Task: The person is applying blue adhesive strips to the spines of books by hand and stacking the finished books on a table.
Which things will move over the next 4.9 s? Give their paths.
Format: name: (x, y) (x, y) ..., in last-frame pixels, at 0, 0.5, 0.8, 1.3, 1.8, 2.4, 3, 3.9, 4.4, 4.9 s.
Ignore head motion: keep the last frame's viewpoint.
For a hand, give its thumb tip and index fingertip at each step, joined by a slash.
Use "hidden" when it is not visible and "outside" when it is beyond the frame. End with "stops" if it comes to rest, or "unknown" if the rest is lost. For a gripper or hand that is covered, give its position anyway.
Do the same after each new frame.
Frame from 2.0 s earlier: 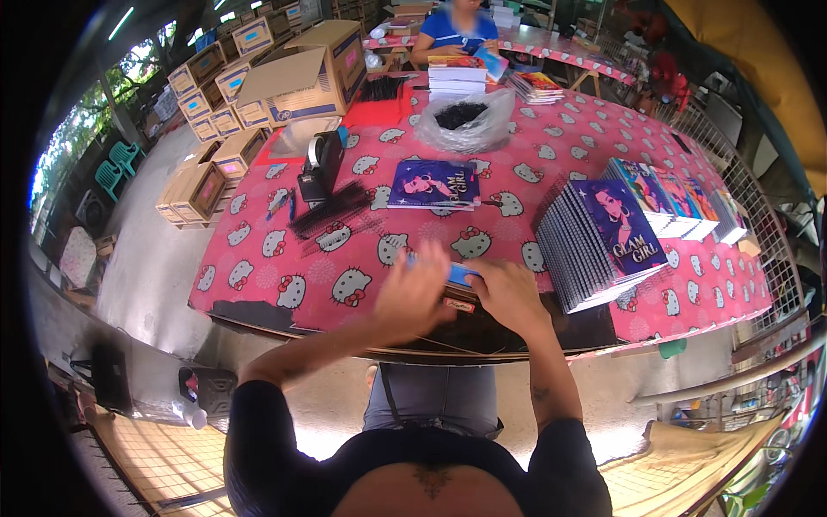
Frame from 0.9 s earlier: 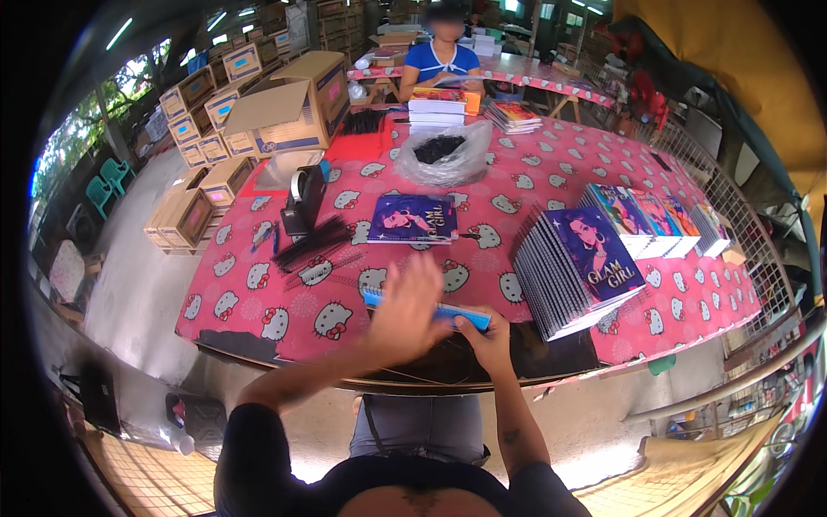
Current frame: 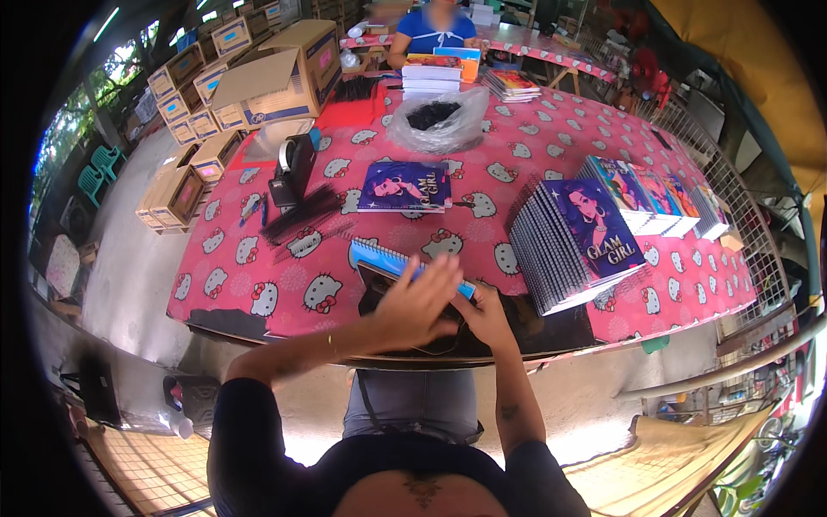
purple and blue Glam Girl notebook: (411, 271) (406, 272) (409, 274) (593, 152) (605, 237) (595, 222) stops
purple and blue Glam Girl notebook: (403, 185) (403, 185) (403, 185) (403, 185) (403, 185) (398, 187) (467, 262) (430, 279) (429, 278) (436, 277)
black spiral binding coil: (411, 261) (406, 263) (410, 265) (545, 141) (576, 244) (568, 227) stops
black spiral binding coil: hidden hidden hidden hidden hidden hidden hidden (315, 224) (345, 272) (344, 252)
left hand: (457, 320)/(458, 263) (460, 292)/(458, 276) (456, 289)/(451, 281) (535, 161)/(533, 136) (610, 216)/(607, 179) (405, 215)/(407, 197) (462, 227)/(472, 216) (346, 224)/(341, 211) (368, 270)/(367, 258) (363, 258)/(362, 257)
right hand: (448, 296)/(446, 286) (475, 290)/(471, 279) (469, 289)/(474, 282) (620, 286)/(656, 253) (636, 256)/(659, 253) (572, 255)/(591, 229) (487, 286)/(492, 268) (471, 297)/(493, 269) (392, 268)/(395, 258) (388, 266)/(393, 261)

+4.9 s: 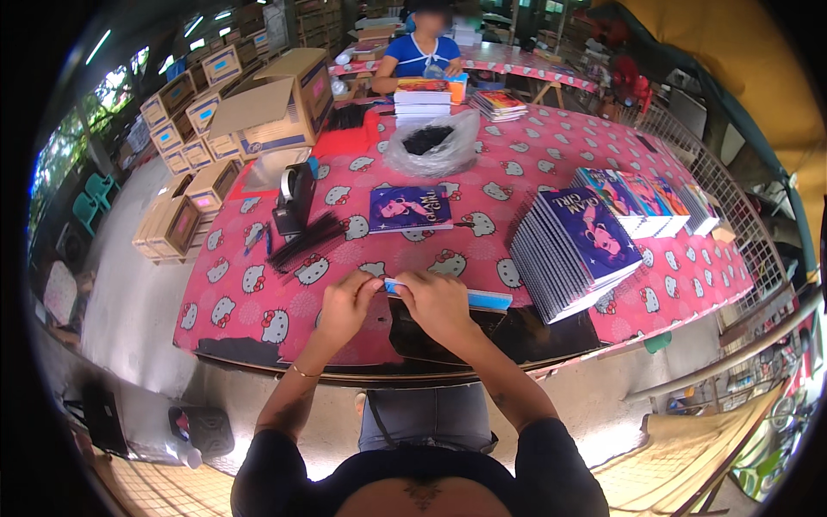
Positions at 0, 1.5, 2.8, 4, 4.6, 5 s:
purple and blue Glam Girl notebook: (448, 295) (430, 303) (453, 299) (436, 298) (429, 291) (429, 293)
black spiral binding coil: (355, 278) (377, 279) (397, 276) (421, 288) (426, 284) (428, 286)
left hand: (374, 282)/(373, 281) (425, 297)/(407, 265) (436, 297)/(421, 249) (460, 331)/(459, 283) (471, 340)/(476, 293) (475, 304)/(474, 294)
right hand: (399, 289)/(403, 283) (428, 282)/(427, 278) (459, 301)/(454, 280) (472, 313)/(470, 296) (466, 314)/(465, 306) (489, 308)/(484, 299)

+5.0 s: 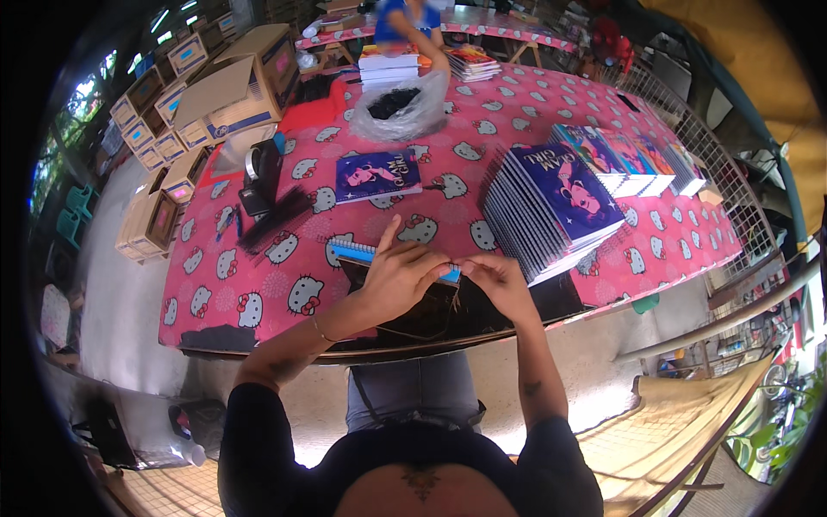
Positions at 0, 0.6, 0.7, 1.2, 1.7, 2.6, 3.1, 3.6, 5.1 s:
purple and blue Glam Girl notebook: (393, 261) (414, 254) (488, 199) (565, 185) stops
purple and blue Glam Girl notebook: (377, 174) (377, 174) (377, 174) (377, 174) (379, 168) (406, 262) (422, 264) stops
black spiral binding coil: (393, 253) (394, 233) (446, 178) (539, 193) stops
black spiral binding coil: hidden hidden hidden hidden hidden hidden (289, 229) (331, 261) (345, 247)
left hand: (444, 270)/(442, 258) (406, 248)/(419, 234) (438, 191)/(455, 171) (534, 203)/(557, 194) (359, 198)/(369, 185) (383, 261)/(389, 234) (311, 229)/(306, 223) (358, 266)/(358, 250) (391, 275)/(362, 228)
right hand: (460, 273)/(455, 263) (519, 256)/(529, 243) (602, 240)/(622, 225) (624, 231)/(633, 219) (550, 285)/(550, 274) (442, 284)/(455, 256) (465, 277)/(488, 246) (379, 257)/(383, 251) (410, 265)/(401, 249)

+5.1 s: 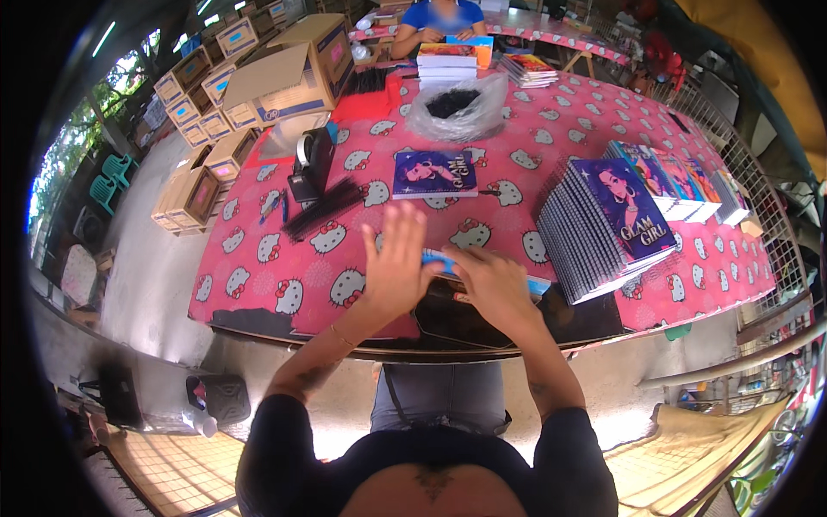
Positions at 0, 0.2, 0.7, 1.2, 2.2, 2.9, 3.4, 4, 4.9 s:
purple and blue Glam Girl notebook: (481, 273) (468, 273) (467, 270) (472, 273) (436, 262) (430, 260) (429, 259) (633, 141) (629, 208)
black spiral binding coil: (394, 247) (395, 251) (408, 247) (425, 253) (430, 252) (429, 253) (429, 250) (602, 131) (599, 215)
left hand: (438, 279)/(413, 230) (444, 282)/(424, 230) (453, 293)/(445, 241) (464, 301)/(462, 251) (470, 300)/(474, 247) (475, 303)/(477, 257) (474, 272)/(473, 261) (593, 96)/(577, 69) (606, 156)/(582, 154)
right hand: (460, 272)/(453, 255) (482, 281)/(475, 262) (476, 274)/(469, 258) (475, 282)/(475, 246) (477, 281)/(474, 275) (477, 280)/(475, 269) (487, 270)/(499, 266) (630, 269)/(674, 231) (628, 239)/(625, 223)

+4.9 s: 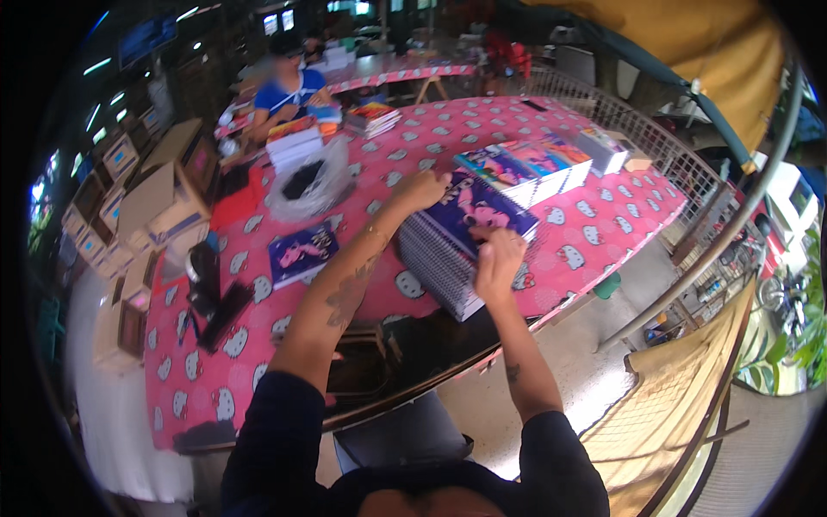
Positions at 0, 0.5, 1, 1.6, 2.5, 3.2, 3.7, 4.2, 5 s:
purple and blue Glam Girl notebook: (304, 252) (301, 249) (319, 309) (306, 338) (334, 329) (328, 330) (342, 326) (347, 327) (333, 333)
black spiral binding coil: hidden hidden hidden hidden (271, 314) (277, 333) (275, 327) (283, 324) (294, 324)
left hand: (451, 174)/(432, 181) (295, 279)/(301, 268) (303, 288)/(314, 272) (300, 335)/(294, 313) (284, 310)/(279, 301) (298, 329)/(292, 322) (336, 351)/(302, 315) (336, 344)/(308, 309) (351, 354)/(322, 311)
right hand: (483, 243)/(479, 230) (392, 312)/(389, 291) (388, 328)/(388, 315) (373, 341)/(378, 318) (317, 329)/(315, 317) (313, 328)/(314, 319) (333, 325)/(329, 317) (333, 324)/(329, 317) (361, 331)/(348, 319)

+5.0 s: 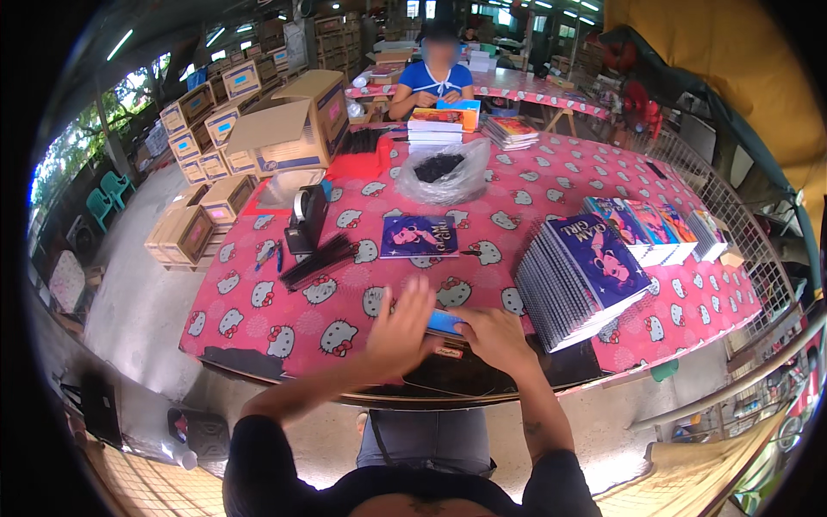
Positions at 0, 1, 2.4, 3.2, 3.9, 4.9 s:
purple and blue Glam Girl notebook: (450, 323) (459, 329) (425, 319) (422, 318) (568, 222) (598, 255)
black spiral binding coil: (394, 300) (420, 312) (410, 304) (422, 309) (532, 221) (572, 261)
left hand: (438, 346)/(428, 297) (446, 342)/(447, 315) (470, 362)/(461, 309) (464, 327)/(455, 324) (533, 240)/(558, 229) (404, 243)/(415, 232)
right hand: (459, 329)/(451, 313) (487, 341)/(496, 310) (460, 340)/(457, 325) (484, 331)/(479, 326) (654, 299)/(667, 282) (541, 350)/(547, 333)

